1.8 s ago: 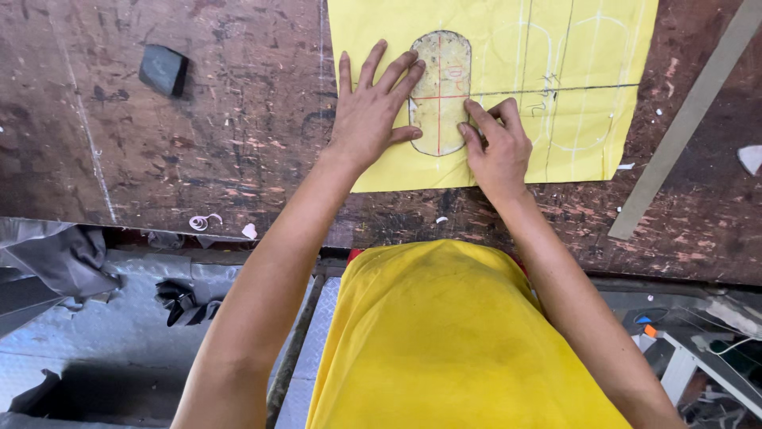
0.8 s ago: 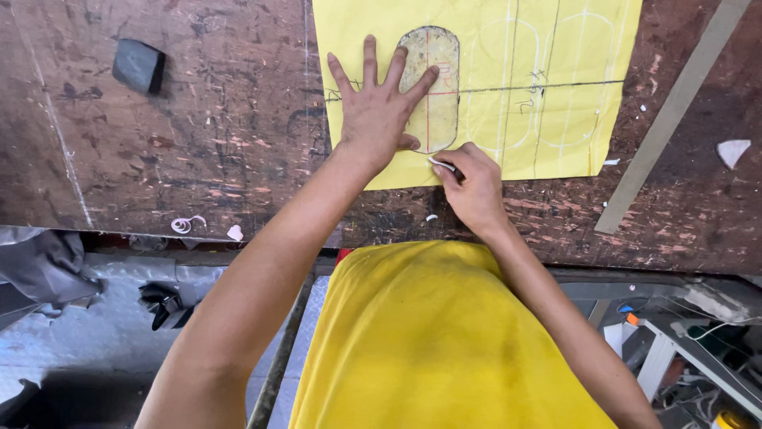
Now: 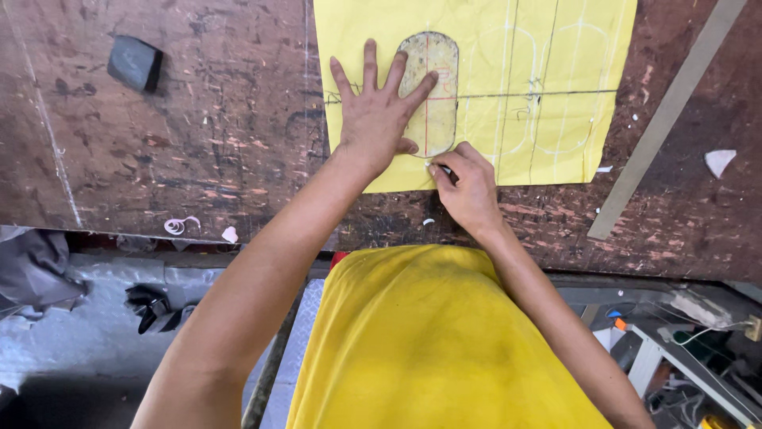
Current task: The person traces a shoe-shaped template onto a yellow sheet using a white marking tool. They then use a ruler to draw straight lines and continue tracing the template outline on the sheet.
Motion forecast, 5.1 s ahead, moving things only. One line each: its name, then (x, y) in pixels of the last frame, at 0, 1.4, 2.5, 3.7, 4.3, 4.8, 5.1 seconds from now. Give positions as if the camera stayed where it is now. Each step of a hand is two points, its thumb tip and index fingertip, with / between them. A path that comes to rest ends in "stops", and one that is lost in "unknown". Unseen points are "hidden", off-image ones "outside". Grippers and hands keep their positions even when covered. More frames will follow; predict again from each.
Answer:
oval template with red cross lines: (427, 94) (399, 88) (326, 34) stops
long metal ruler: (666, 117) (666, 117) (682, 110) (445, 96) (451, 94) (444, 84) (447, 73)
white marking tool: (439, 168) (561, 150) hidden hidden hidden hidden hidden
left hand: (409, 152)/(435, 70) (388, 148)/(395, 64) (519, 345)/(556, 307) (425, 79)/(421, 35) stops
right hand: (433, 164)/(435, 159) (560, 159)/(566, 150) (632, 161)/(633, 165) (413, 210)/(440, 180) stops

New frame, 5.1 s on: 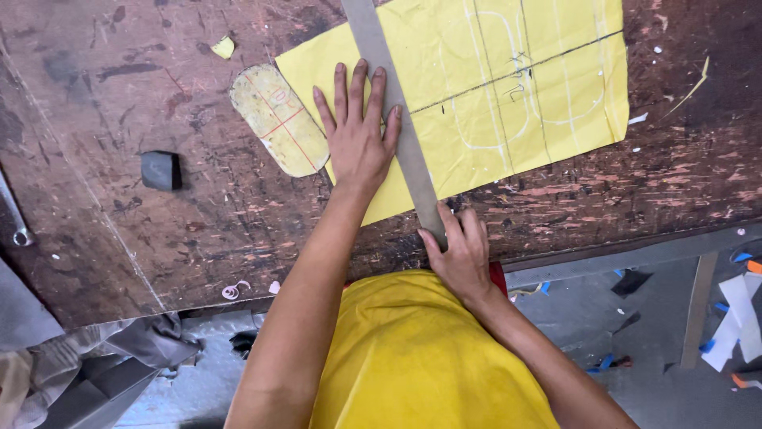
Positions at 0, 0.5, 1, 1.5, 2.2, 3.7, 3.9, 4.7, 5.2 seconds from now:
long metal ruler: (396, 117) (399, 121) (403, 135) (400, 131) (398, 136) (393, 137) (393, 136) (388, 133) (380, 121)
white marking tool: hidden hidden hidden hidden (458, 186) (436, 195) (437, 203) (424, 179) (372, 24)
left hand: (397, 109)/(378, 70) (397, 112)/(380, 73) (397, 114)/(380, 75) (400, 116)/(378, 72) (410, 179)/(375, 77) (408, 180)/(374, 78) stops
right hand: (422, 234)/(439, 204) (424, 235)/(440, 206) (423, 238)/(440, 208) (424, 239)/(440, 208) (453, 193)/(452, 168) (438, 197)/(439, 189) (444, 210)/(441, 199) (427, 174)/(423, 169) (385, 27)/(376, 18)

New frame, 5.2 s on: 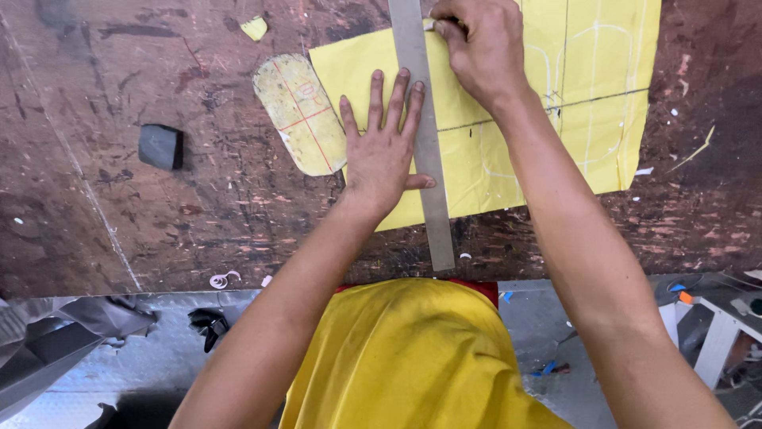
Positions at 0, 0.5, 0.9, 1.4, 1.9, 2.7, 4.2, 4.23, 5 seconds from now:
oval template with red cross lines: (301, 116) (301, 116) (301, 116) (301, 116) (301, 116) (301, 116) (312, 132) (313, 130) (273, 132)
yellow sheet: (488, 120) (488, 120) (488, 120) (488, 120) (488, 120) (488, 120) (488, 120) (488, 120) (517, 110)
long metal ruler: (424, 131) (428, 137) (430, 145) (431, 140) (430, 130) (431, 140) outside outside outside
white marking tool: (431, 25) (451, 175) (460, 220) (446, 127) (441, 61) (472, 233) hidden hidden hidden
left hand: (429, 191)/(416, 85) (429, 191)/(419, 83) (431, 192)/(420, 84) (431, 194)/(421, 84) (431, 192)/(421, 84) (438, 186)/(421, 78) (330, 152)/(265, 106) (329, 152)/(258, 107) (256, 133)/(246, 127)
right hand: (444, 30)/(437, 19) (458, 181)/(455, 177) (467, 225)/(463, 218) (453, 122)/(450, 120) (449, 71)/(445, 67) (478, 233)/(474, 224) (717, 167)/(730, 170) (724, 169)/(735, 171) (510, 168)/(528, 154)

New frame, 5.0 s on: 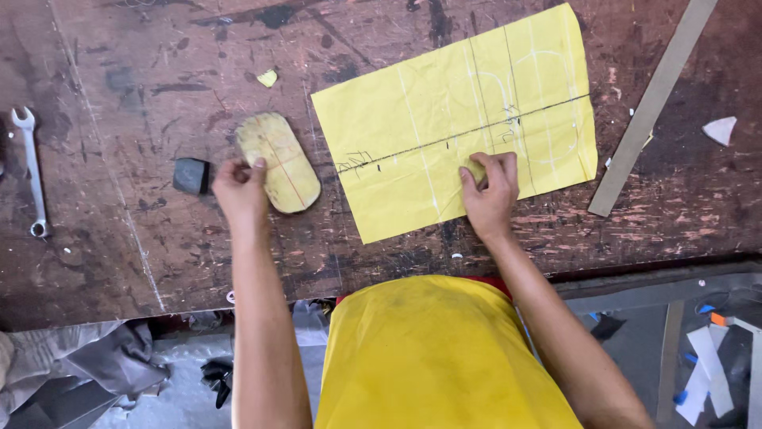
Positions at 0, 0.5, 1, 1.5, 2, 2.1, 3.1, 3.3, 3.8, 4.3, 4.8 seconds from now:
oval template with red cross lines: (279, 162) (393, 126) (395, 118) (393, 124) (397, 126) (396, 127) (394, 125) (395, 125) (400, 146) stops
yellow sheet: (461, 130) (438, 128) (433, 136) stops
white marking tool: hidden (480, 162) (442, 140) (435, 142) (437, 146) stops
left hand: (266, 159)/(258, 157) (381, 127)/(359, 97) (398, 160)/(379, 114) (392, 159)/(374, 116) (389, 179)/(371, 121) (389, 181)/(371, 118) (390, 176)/(370, 118) (390, 172)/(371, 115) (396, 192)/(384, 129) (393, 187)/(376, 132) (391, 190)/(377, 131)
right hand: (463, 172)/(474, 159) (468, 163)/(471, 154) (436, 153)/(423, 138) (417, 165)/(418, 140) (418, 170)/(421, 144) (416, 170)/(419, 145) (414, 169)/(418, 143) (414, 168)/(417, 142) (419, 169)/(422, 140) (420, 171)/(422, 140) (418, 175)/(422, 144)

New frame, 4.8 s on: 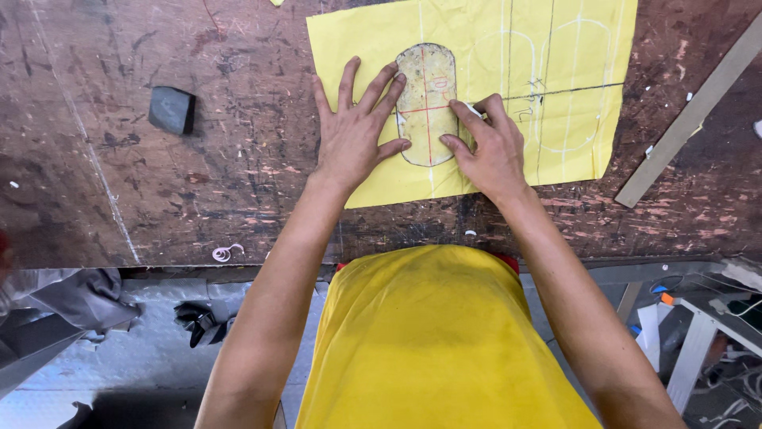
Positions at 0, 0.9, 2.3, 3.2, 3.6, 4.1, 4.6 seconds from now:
white marking tool: (474, 110) (476, 112) hidden (474, 113) (456, 83) (432, 42) (446, 48)
left hand: (408, 152)/(400, 77) (408, 153)/(401, 77) (407, 153)/(422, 79) (415, 152)/(424, 66) (417, 127)/(436, 72) (420, 136)/(433, 78) (425, 131)/(434, 79)
right hand: (443, 140)/(454, 102) (443, 141)/(455, 104) (465, 129)/(476, 93) (446, 142)/(454, 105) (472, 115)/(461, 91) (434, 46)/(429, 35) (446, 51)/(444, 44)

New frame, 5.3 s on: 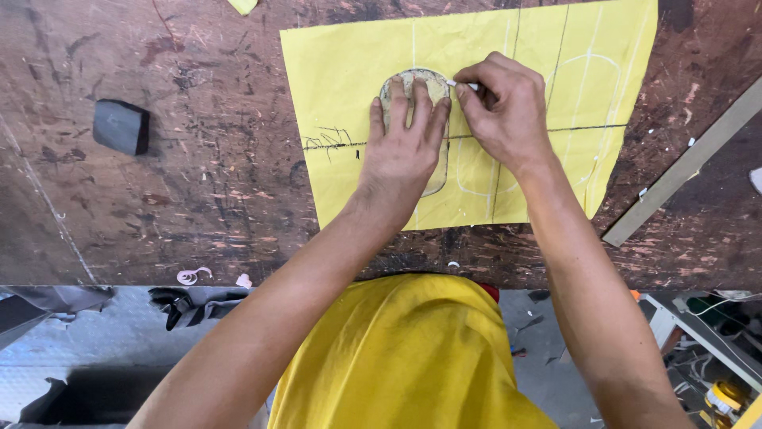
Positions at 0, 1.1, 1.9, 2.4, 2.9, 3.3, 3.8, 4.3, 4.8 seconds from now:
white marking tool: (462, 85) (459, 148) (460, 141) (463, 165) (463, 183) (460, 191) (453, 200) (441, 207) (453, 204)
right hand: (462, 87)/(460, 80) (463, 150)/(456, 142) (462, 147)/(461, 143) (462, 163)/(461, 159) (459, 180)/(459, 176) (456, 189)/(457, 185) (449, 199)/(450, 194) (438, 206)/(439, 201) (450, 205)/(450, 198)

